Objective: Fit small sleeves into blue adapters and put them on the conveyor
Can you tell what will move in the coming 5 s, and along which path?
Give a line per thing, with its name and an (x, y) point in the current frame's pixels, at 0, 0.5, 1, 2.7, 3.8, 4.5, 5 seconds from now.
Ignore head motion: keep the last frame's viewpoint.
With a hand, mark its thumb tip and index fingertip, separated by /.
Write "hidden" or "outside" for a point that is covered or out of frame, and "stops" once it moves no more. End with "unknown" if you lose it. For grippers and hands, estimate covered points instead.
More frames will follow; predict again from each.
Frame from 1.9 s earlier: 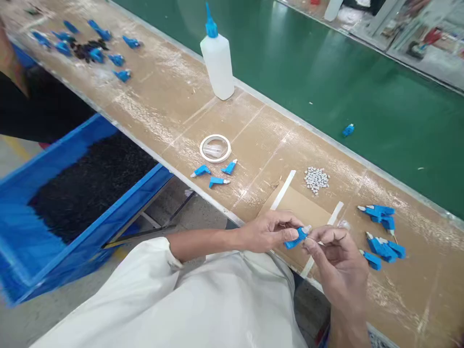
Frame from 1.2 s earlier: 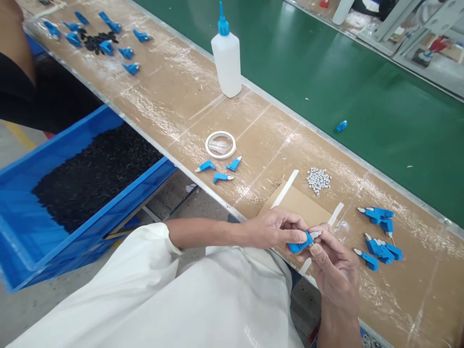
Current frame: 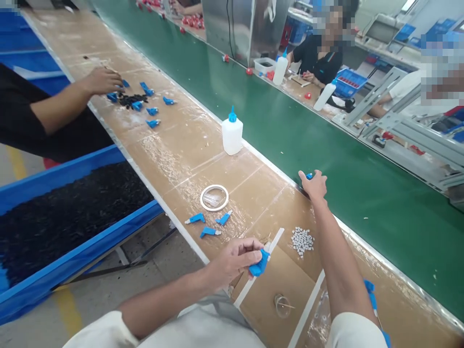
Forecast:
blue adapter with white tip: (260, 263) (279, 279) (287, 303) (251, 168) stops
blue adapter with white tip: (310, 176) (385, 269) (374, 308) stops
blue adapter with white tip: hidden (459, 295) (459, 295) (430, 262) (290, 272) (280, 268) (280, 270)
left hand: (265, 253)/(263, 259) (276, 268)/(268, 273) (284, 282)/(276, 284) (329, 260)/(322, 251) (292, 265)/(285, 264) (283, 263)/(279, 263) (282, 264)/(278, 263)
right hand: (299, 171)/(307, 168) (373, 258)/(369, 258) (376, 305)/(375, 300) (415, 252)/(404, 250) (314, 274)/(310, 278) (288, 304)/(286, 309) (285, 300)/(281, 305)

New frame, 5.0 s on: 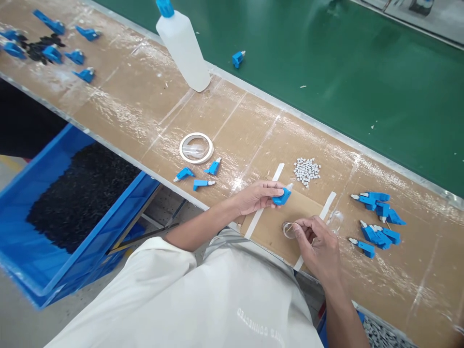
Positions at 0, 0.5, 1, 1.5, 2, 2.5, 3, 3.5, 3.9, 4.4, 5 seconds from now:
blue adapter with white tip: (282, 196) (281, 196) (280, 197) (288, 215) (292, 231) (291, 229) (289, 229) (285, 225) (277, 212) (274, 205) (267, 204)
thin wooden glue stick: (291, 226) (290, 225) (295, 227) (304, 232) (315, 234) (309, 234) (307, 233) (306, 236) (299, 233) (292, 228) (292, 228)
left hand: (287, 193)/(285, 195) (287, 192)/(284, 194) (285, 192)/(284, 194) (293, 209)/(289, 213) (297, 225)/(294, 230) (295, 225)/(294, 229) (295, 224)/(292, 229) (288, 218)/(292, 226) (281, 205)/(281, 211) (276, 200)/(278, 204) (269, 197)/(271, 201)
right hand: (296, 225)/(293, 230) (293, 223)/(291, 228) (299, 227)/(299, 231) (318, 232)/(321, 233) (326, 235)/(335, 238) (317, 236)/(325, 241) (311, 237)/(320, 242) (320, 235)/(322, 238) (308, 233)/(306, 238) (332, 205)/(330, 207) (322, 178)/(318, 179)

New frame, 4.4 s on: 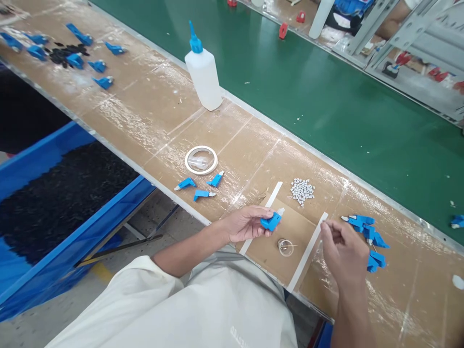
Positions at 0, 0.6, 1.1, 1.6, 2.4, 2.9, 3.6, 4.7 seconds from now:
blue adapter with white tip: (272, 221) (265, 220) (268, 223) (279, 234) (278, 238) (282, 235) (279, 237) (281, 245)
small grey sleeve: hidden hidden hidden (302, 240) (296, 244) (292, 241) stops
left hand: (274, 216)/(276, 221) (268, 213)/(269, 217) (268, 217)/(270, 222) (281, 227)/(284, 232) (282, 230)/(284, 239) (283, 227)/(284, 238) (284, 230)/(284, 238) (284, 244)/(288, 242)
right hand: (324, 224)/(322, 226) (314, 198)/(311, 199) (320, 202)/(320, 204) (305, 241)/(302, 240) (301, 242)/(297, 239) (293, 238)/(287, 243) (291, 246)/(289, 249) (291, 247)/(290, 245)

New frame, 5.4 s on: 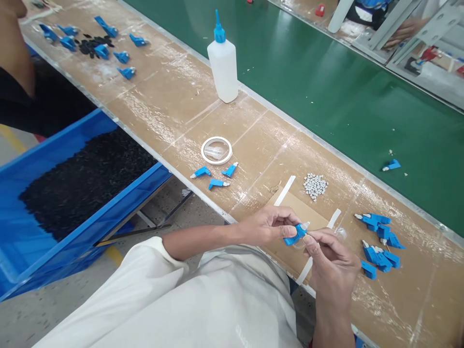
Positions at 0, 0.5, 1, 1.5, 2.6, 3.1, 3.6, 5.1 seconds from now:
blue adapter with white tip: (295, 235) (305, 250) (304, 249) (320, 257) (297, 110) stops
blue adapter with white tip: (392, 165) (392, 165) (392, 165) (392, 165) hidden (387, 215) (349, 239) (296, 204)
left hand: (306, 235)/(302, 235) (318, 244)/(306, 250) (321, 247)/(303, 251) (354, 271)/(327, 262) (361, 152)/(365, 146) (369, 204)/(358, 199) (337, 242)/(337, 220) (290, 206)/(301, 203)
right hand: (303, 236)/(305, 237) (319, 253)/(310, 229) (316, 254)/(306, 241) (342, 263)/(326, 244) unknown

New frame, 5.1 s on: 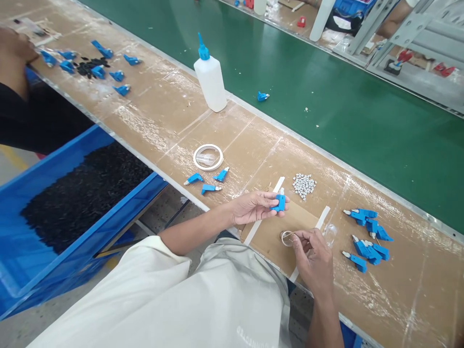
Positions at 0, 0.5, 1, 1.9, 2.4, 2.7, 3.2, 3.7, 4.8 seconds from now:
blue adapter with white tip: (279, 202) (275, 203) (273, 205) (271, 213) (276, 229) (277, 236) (273, 236) (272, 235) (267, 225)
thin wooden glue stick: (289, 236) (289, 236) (289, 236) (293, 241) (313, 244) (314, 251) (300, 243) (295, 244) (293, 241)
left hand: (278, 205)/(288, 201) (275, 203)/(285, 204) (276, 203)/(285, 206) (280, 211)/(282, 213) (287, 226)/(287, 232) (287, 233)/(286, 240) (286, 234)/(284, 240) (284, 234)/(284, 238) (274, 223)/(279, 228)
right hand: (294, 237)/(292, 238) (292, 232)/(290, 235) (289, 232)/(290, 229) (297, 245)/(292, 245) (324, 244)/(322, 245) (320, 254)/(319, 255) (309, 248)/(308, 248) (305, 250)/(301, 251) (299, 244)/(298, 241)

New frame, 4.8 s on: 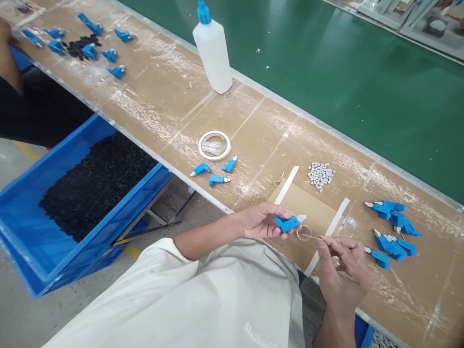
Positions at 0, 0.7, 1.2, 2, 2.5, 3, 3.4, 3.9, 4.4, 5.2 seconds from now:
blue adapter with white tip: (288, 223) (282, 214) (281, 213) (281, 212) (288, 221) (301, 228) (301, 230) (301, 227) (302, 229) (316, 212)
small grey sleeve: hidden hidden hidden hidden hidden (326, 244) (314, 235) (312, 230) hidden hidden
left hand: (291, 218)/(296, 223) (285, 208)/(287, 211) (283, 208)/(286, 208) (282, 207)/(285, 206) (293, 216)/(295, 217) (308, 224)/(308, 226) (312, 225)/(311, 227) (312, 223)/(311, 226) (313, 227)/(312, 228) (325, 207)/(322, 211)
right hand: (319, 240)/(318, 237) (329, 194)/(323, 193) (325, 191)/(321, 194) (333, 198)/(323, 196) (339, 244)/(341, 243) (329, 247)/(328, 244) (317, 239)/(317, 237) (310, 234)/(311, 229) (310, 236)/(313, 236) (326, 219)/(322, 216)

